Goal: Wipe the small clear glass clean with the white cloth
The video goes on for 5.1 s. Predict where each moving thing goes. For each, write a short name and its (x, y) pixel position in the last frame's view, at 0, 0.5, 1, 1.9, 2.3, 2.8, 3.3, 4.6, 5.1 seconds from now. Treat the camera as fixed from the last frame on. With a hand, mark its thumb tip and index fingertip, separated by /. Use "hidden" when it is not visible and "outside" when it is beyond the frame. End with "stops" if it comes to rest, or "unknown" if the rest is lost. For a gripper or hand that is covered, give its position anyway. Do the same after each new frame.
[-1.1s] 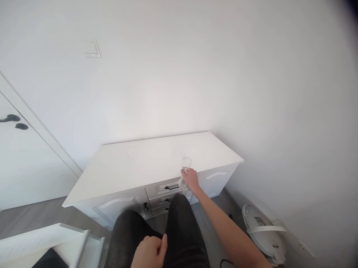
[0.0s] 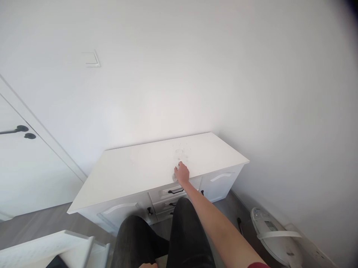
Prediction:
small clear stemmed glass: (133, 159) (133, 159) (133, 159) (130, 160) (144, 167) (148, 167) (151, 167) stops
white cloth: (176, 176) (174, 176) (171, 178) (172, 177) (172, 178) (172, 178) (172, 177) (168, 187) (165, 190)
right hand: (177, 167)/(178, 166) (174, 169)/(175, 168) (171, 172)/(172, 171) (172, 171)/(173, 173) (172, 171)/(173, 173) (172, 171)/(173, 173) (170, 170)/(173, 172) (166, 179)/(165, 179) (167, 184)/(167, 179)

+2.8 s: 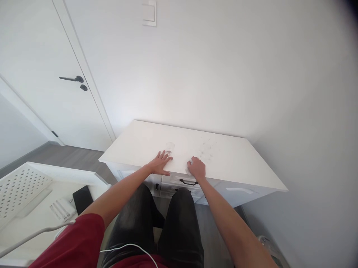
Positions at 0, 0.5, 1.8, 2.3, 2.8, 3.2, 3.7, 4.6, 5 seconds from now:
white cloth: (189, 167) (190, 167) (185, 176) (180, 176) (169, 146) (168, 150) (166, 149) (170, 148) (171, 150)
right hand: (191, 162)/(192, 164) (190, 160)/(192, 163) (186, 168)/(184, 167) (185, 173)/(186, 167) (170, 151)/(166, 147) (168, 153)/(162, 143) (170, 151)/(164, 145) (171, 149)/(169, 142) (177, 149)/(175, 148)

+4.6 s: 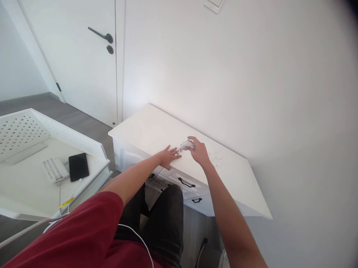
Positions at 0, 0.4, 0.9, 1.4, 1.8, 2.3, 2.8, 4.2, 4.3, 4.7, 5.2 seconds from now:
white cloth: (187, 145) (188, 147) (184, 147) (183, 148) (182, 146) (180, 148) (186, 144) (184, 143) (185, 142) (182, 147) (187, 150)
left hand: (170, 169)/(182, 156) (169, 169)/(180, 156) (170, 169)/(181, 156) (169, 169)/(181, 156) (170, 168)/(182, 156) (169, 168)/(182, 155) (169, 168)/(182, 155) (170, 167)/(182, 155) (170, 168)/(181, 155) (169, 169)/(172, 161) (174, 171)/(184, 158)
right hand: (188, 146)/(187, 139) (195, 148)/(192, 147) (195, 142)/(184, 142) (182, 148)/(188, 138) (177, 144)/(174, 141) (172, 142)/(173, 143) (180, 131)/(179, 134) (179, 140)/(179, 138) (181, 140)/(182, 138) (177, 146)/(182, 142) (186, 143)/(191, 143)

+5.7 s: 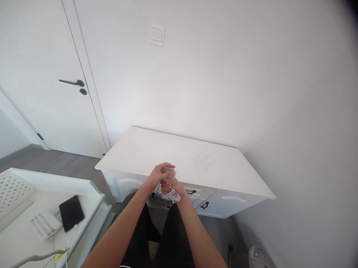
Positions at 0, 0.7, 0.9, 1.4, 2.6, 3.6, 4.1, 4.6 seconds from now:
small clear stemmed glass: (169, 177) (162, 179) (160, 169) (164, 185) (169, 208) (162, 205) (172, 207) (199, 207)
white cloth: (171, 193) (166, 198) (160, 180) (169, 197) (170, 195) (165, 229) (179, 230) (193, 225)
left hand: (173, 174)/(174, 167) (169, 172)/(168, 167) (165, 166)/(162, 163) (167, 171)/(163, 167) (179, 213)/(182, 215) (169, 212)/(175, 206) (184, 204)/(188, 201) (198, 214)/(199, 192)
right hand: (163, 179)/(168, 185) (153, 191)/(156, 189) (161, 181)/(163, 175) (160, 192)/(160, 187) (185, 182)/(166, 192) (160, 200)/(158, 204) (176, 210)/(173, 205) (195, 200)/(192, 200)

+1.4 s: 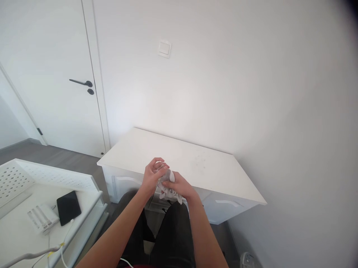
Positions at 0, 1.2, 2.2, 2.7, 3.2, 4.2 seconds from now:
small clear stemmed glass: (164, 177) (169, 196) (162, 196) (171, 198) (194, 202) (210, 163)
white cloth: (168, 188) (170, 187) (163, 218) (176, 220) (189, 218) (211, 174)
left hand: (168, 165)/(164, 162) (178, 200)/(181, 199) (169, 201)/(174, 195) (182, 194)/(186, 192) (194, 206)/(196, 186) (136, 215)/(138, 208)
right hand: (161, 183)/(160, 180) (183, 176)/(166, 184) (159, 192)/(157, 196) (174, 202)/(171, 198) (191, 195)/(189, 196) (210, 166)/(210, 167)

